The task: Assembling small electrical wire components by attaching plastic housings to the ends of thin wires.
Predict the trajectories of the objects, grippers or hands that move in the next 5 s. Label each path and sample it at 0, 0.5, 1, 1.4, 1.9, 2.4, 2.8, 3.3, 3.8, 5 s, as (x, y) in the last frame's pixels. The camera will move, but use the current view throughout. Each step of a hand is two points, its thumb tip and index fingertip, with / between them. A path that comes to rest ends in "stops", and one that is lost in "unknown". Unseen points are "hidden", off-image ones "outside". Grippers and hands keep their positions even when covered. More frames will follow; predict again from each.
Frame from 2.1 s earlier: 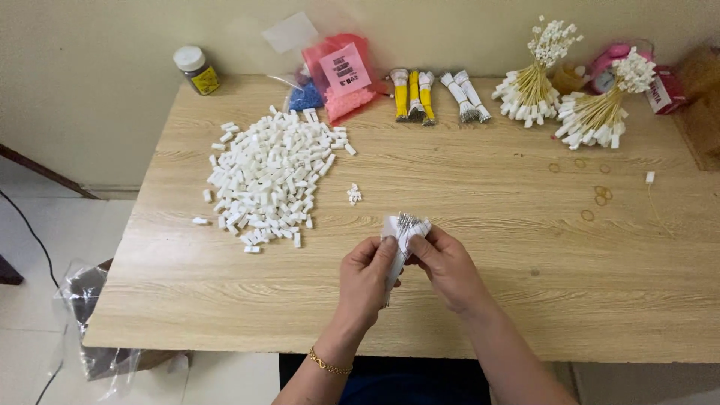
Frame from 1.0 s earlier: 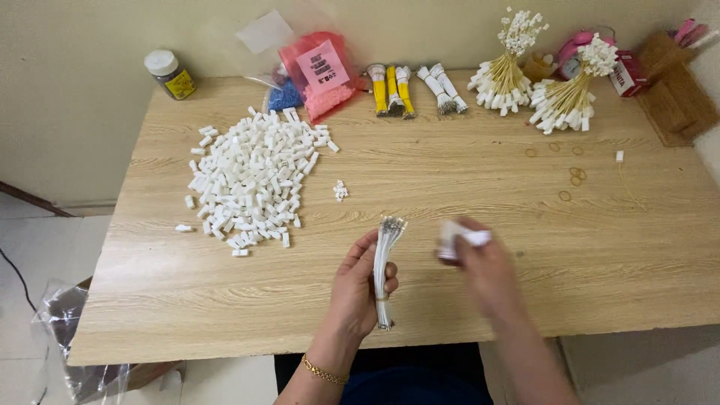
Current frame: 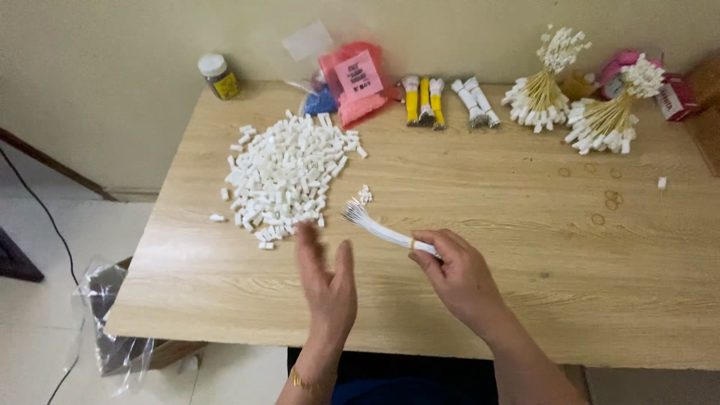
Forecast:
bundle of white wires: (391, 235) (398, 256) (398, 259) (400, 257) (399, 254) (397, 245) (389, 242) (385, 260) (381, 256) (379, 265)
tan rubber band: (412, 243) (401, 251) (405, 246) (406, 247) (408, 246) (406, 242) (424, 233) (405, 247) (401, 246) (391, 247)
left hand: (344, 248)/(304, 225) (407, 268)/(413, 248) (420, 260)/(424, 251) (412, 262)/(399, 234) (407, 257)/(402, 228) (402, 249)/(396, 224) (394, 245)/(390, 222) (394, 247)/(397, 228) (393, 248)/(387, 225) (386, 251)/(391, 232)
right hand: (413, 255)/(412, 238) (417, 253)/(417, 221) (416, 256)/(419, 252) (413, 248)/(420, 251) (419, 254)/(426, 261) (406, 264)/(414, 246) (437, 233)/(439, 248) (406, 245)/(412, 245) (406, 249)/(407, 253) (396, 246)/(391, 244)

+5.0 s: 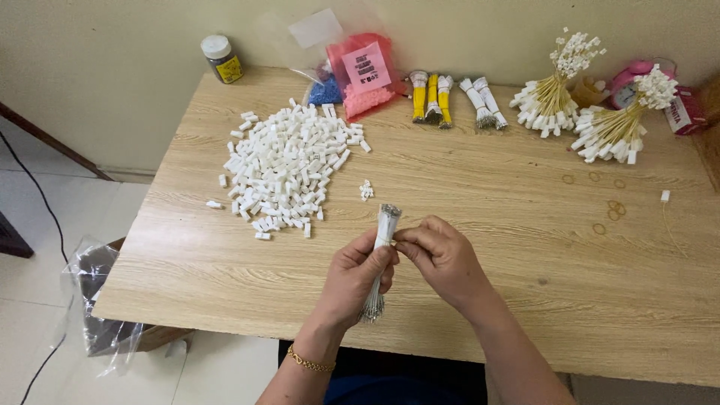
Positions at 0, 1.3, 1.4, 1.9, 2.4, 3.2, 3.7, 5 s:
bundle of white wires: (380, 261) (433, 267) (435, 265) (457, 219) (449, 222) (451, 234) stops
tan rubber band: (394, 243) (611, 250) (606, 230) (604, 219) (602, 209) stops
cluster of tiny white plastic pieces: (366, 190) (366, 190) (366, 190) (366, 190) (366, 190) (366, 185) hidden (501, 150)
left hand: (387, 247)/(394, 227) (428, 279)/(439, 260) (428, 277)/(439, 256) (455, 229)/(465, 223) (468, 253)/(470, 213) (388, 211)/(361, 174) (449, 172)/(440, 145) (388, 130)/(377, 120)
right hand: (399, 242)/(394, 240) (620, 247)/(618, 260) (614, 229)/(611, 238) (559, 237)/(574, 226) (503, 228)/(508, 213) (424, 244)/(435, 220) stops

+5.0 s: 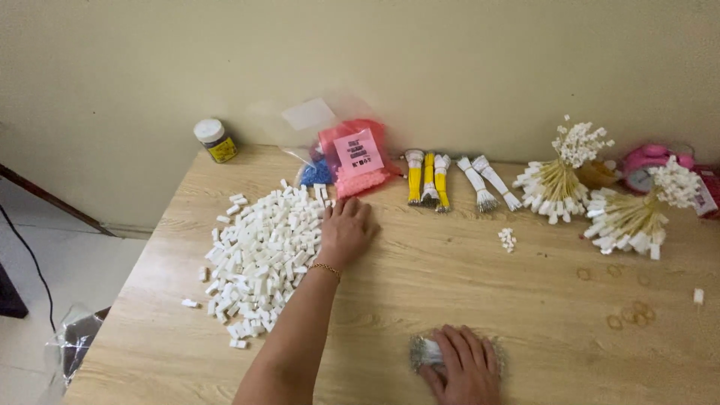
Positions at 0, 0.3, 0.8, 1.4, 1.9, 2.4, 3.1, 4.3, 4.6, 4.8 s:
bundle of white wires: (453, 353) (453, 355) (428, 363) (401, 388) outside stops
small handful of white wires: hidden hidden hidden hidden (401, 371) (408, 377) (406, 386) outside outside outside
left hand: (379, 224)/(368, 211) (355, 259)/(355, 250) (354, 331)/(351, 312) (361, 401)/(357, 372) (342, 345)/(332, 327) (356, 339)/(345, 329) (384, 375)/(387, 365) (356, 383)/(367, 373) (353, 386)/(364, 384) (350, 389)/(364, 389)
right hand: (422, 365)/(436, 333) (422, 369)/(428, 337) (394, 365)/(407, 335) (388, 378)/(386, 371) (397, 372)/(390, 362) (401, 376)/(395, 373) (397, 382)/(391, 386) outside stops

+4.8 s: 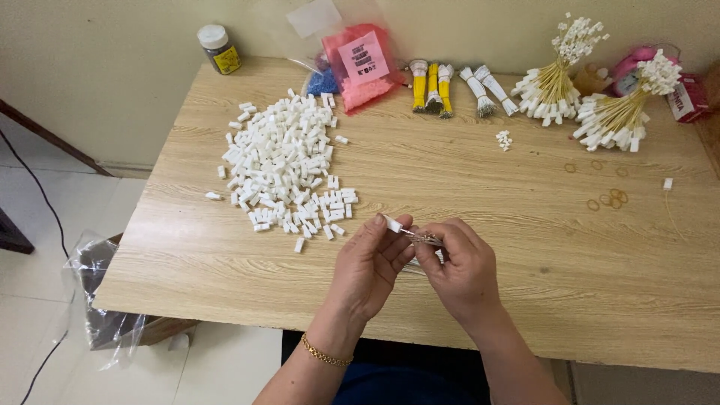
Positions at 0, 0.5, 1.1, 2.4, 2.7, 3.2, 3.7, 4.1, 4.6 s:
small handful of white wires: (431, 241) (425, 237) (418, 228) (436, 207) (429, 217) (434, 222) (441, 216) (443, 221) (437, 227)
white plastic housing: (394, 224) (396, 226) (397, 220) (400, 190) stops
left hand: (380, 219)/(391, 220) (381, 220)/(388, 221) (386, 215)/(387, 217) (355, 204)/(357, 205) (354, 213)/(357, 213) (402, 211)/(406, 201) (402, 214)/(407, 213) (383, 206)/(389, 197) (387, 211)/(392, 197)
right hand: (417, 237)/(418, 235) (410, 236)/(408, 230) (409, 226)/(411, 226) (424, 205)/(424, 211) (424, 218)/(418, 218) (416, 221)/(416, 222) (428, 212)/(425, 219) (422, 223)/(423, 221) (416, 226)/(422, 224)

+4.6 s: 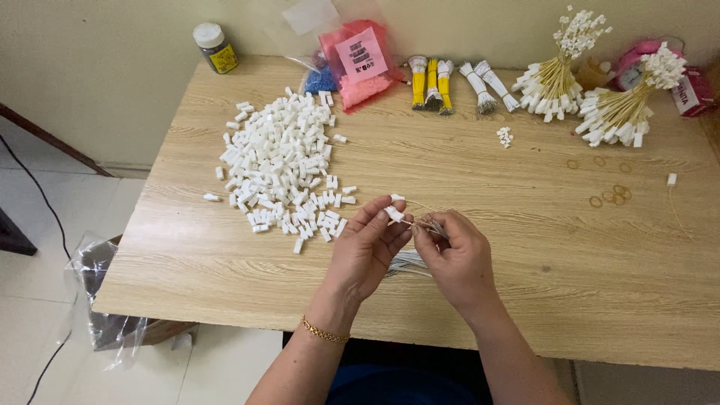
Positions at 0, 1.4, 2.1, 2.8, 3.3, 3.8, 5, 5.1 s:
small handful of white wires: (435, 230) (418, 206) (445, 187) (460, 193) (442, 220) (444, 227) (442, 233) (442, 233)
white plastic housing: (394, 214) (398, 201) (404, 203) (432, 203) stops
left hand: (385, 213)/(390, 199) (393, 201)/(392, 188) (373, 191)/(370, 185) (413, 200)/(415, 193) (401, 214)/(406, 212) (397, 217)/(407, 216) stops
right hand: (414, 229)/(421, 227) (410, 210)/(413, 211) (432, 185)/(430, 184) (457, 190)/(452, 190) (417, 225)/(419, 216) (428, 230)/(427, 231) (424, 233)/(419, 228) (421, 235)/(420, 230)

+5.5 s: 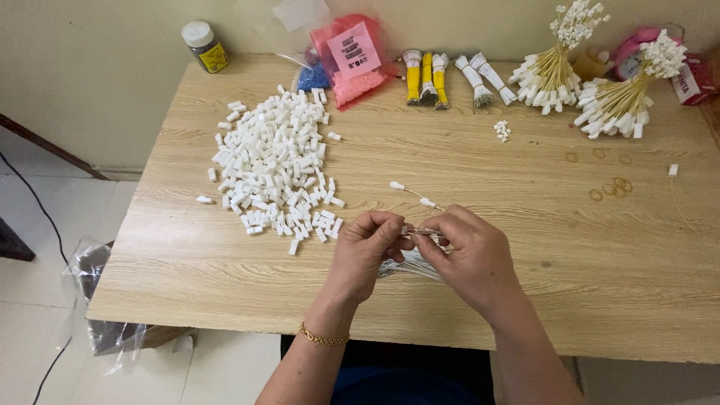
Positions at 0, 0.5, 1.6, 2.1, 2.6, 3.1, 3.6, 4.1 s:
small handful of white wires: (431, 234) (425, 234) (431, 186) (424, 212) (428, 219) (434, 221) (421, 227) (419, 224)
white plastic housing: (403, 230) (402, 230) (387, 195) stops
left hand: (397, 220)/(400, 221) (397, 220)/(400, 222) (342, 207)/(340, 202) (394, 208)/(398, 190) (397, 214)/(400, 209) (378, 203)/(384, 195) (381, 208)/(384, 214) (384, 210)/(386, 219)
right hand: (419, 236)/(419, 234) (411, 235)/(413, 230) (426, 184)/(423, 188) (414, 209)/(412, 215) (411, 219)/(409, 218) (411, 225)/(415, 218) (403, 226)/(408, 224) (406, 223)/(409, 223)

